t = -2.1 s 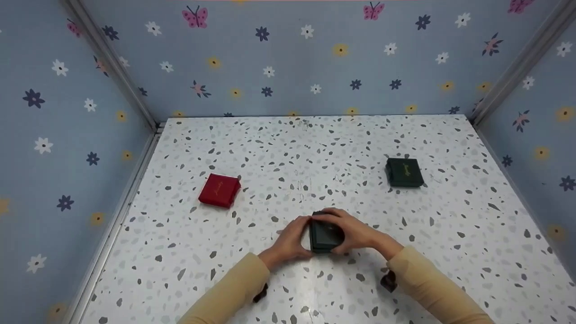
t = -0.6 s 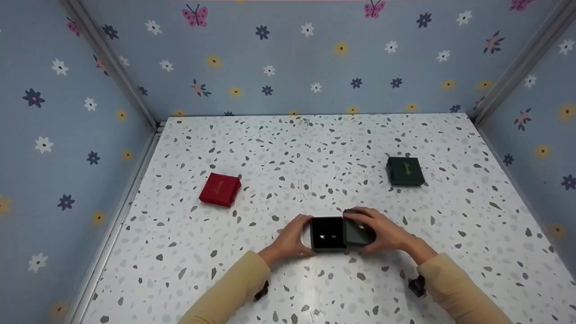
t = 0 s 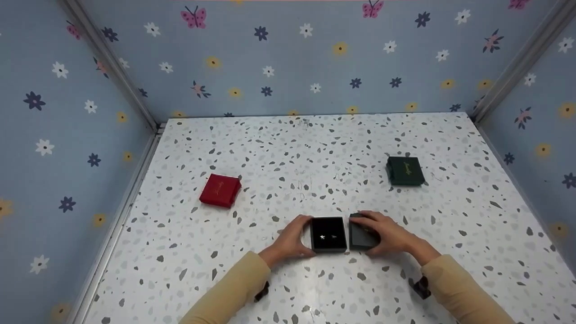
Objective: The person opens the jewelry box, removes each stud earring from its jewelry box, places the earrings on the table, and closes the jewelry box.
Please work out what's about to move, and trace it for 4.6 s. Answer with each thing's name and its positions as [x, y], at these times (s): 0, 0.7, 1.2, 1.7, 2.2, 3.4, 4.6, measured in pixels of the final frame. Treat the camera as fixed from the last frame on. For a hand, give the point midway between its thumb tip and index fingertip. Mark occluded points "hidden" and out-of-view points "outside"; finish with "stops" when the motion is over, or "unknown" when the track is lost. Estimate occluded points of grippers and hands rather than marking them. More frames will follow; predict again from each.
right hand: [352, 231] [352, 234] [351, 231] [345, 223] [338, 219] [325, 227] [327, 234]

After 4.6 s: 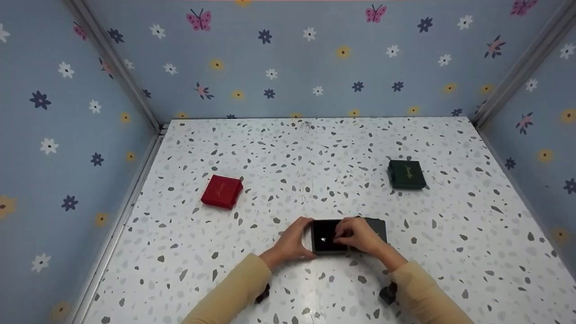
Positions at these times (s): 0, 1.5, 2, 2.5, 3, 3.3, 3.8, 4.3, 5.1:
small stud earring: [335, 238] [335, 238] [335, 238] [334, 238] [335, 238] [335, 236] [336, 232] [338, 224] [337, 210]
right hand: [328, 236] [326, 235] [326, 236] [327, 235] [327, 233] [328, 232] [329, 228] [331, 220] [330, 205]

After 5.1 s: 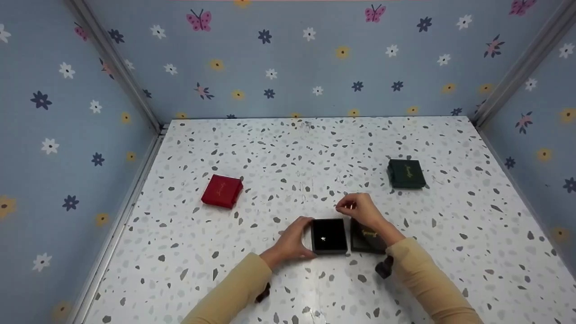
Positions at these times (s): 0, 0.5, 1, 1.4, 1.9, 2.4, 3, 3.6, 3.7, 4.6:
small stud earring: [337, 209] [339, 200] [337, 195] [336, 191] [336, 190] [336, 189] [338, 190] [338, 190] [338, 190] hidden
right hand: [330, 204] [331, 194] [330, 190] [329, 186] [328, 184] [328, 183] [328, 180] [330, 178] [331, 179] [324, 200]

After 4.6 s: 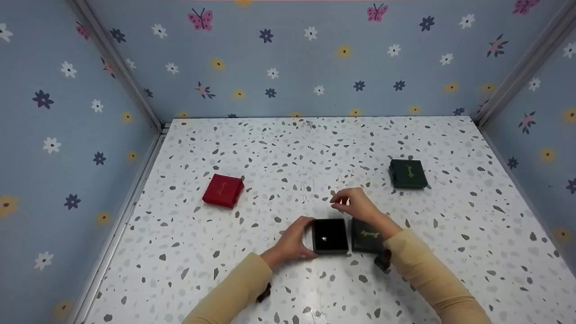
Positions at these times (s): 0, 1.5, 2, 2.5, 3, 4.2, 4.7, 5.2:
small silver stud earring: [324, 238] [324, 238] [323, 238] [323, 238] [323, 239] [323, 233] [326, 224] [327, 213]
right hand: [325, 200] [317, 229] [316, 232] [316, 234] [318, 235] [318, 229] [320, 220] [321, 208]

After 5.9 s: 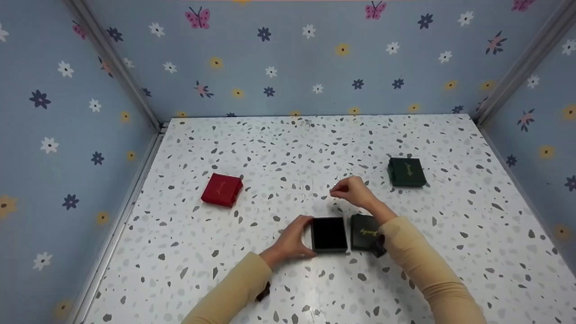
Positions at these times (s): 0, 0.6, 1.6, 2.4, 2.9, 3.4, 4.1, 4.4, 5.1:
right hand: [324, 190] [330, 188] [331, 189] [332, 188] [336, 189] [339, 195] [343, 209] [347, 214] [349, 223]

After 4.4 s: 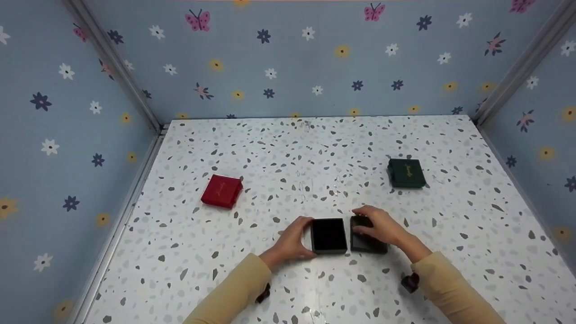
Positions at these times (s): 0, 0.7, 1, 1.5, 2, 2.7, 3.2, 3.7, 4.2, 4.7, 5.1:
dark green jewelry box lid: [367, 235] [367, 235] [367, 234] [367, 234] [364, 232] [354, 232] [342, 233] [333, 233] stops
right hand: [346, 215] [349, 224] [349, 227] [349, 229] [349, 227] [339, 229] [327, 229] [318, 230] [314, 230] stops

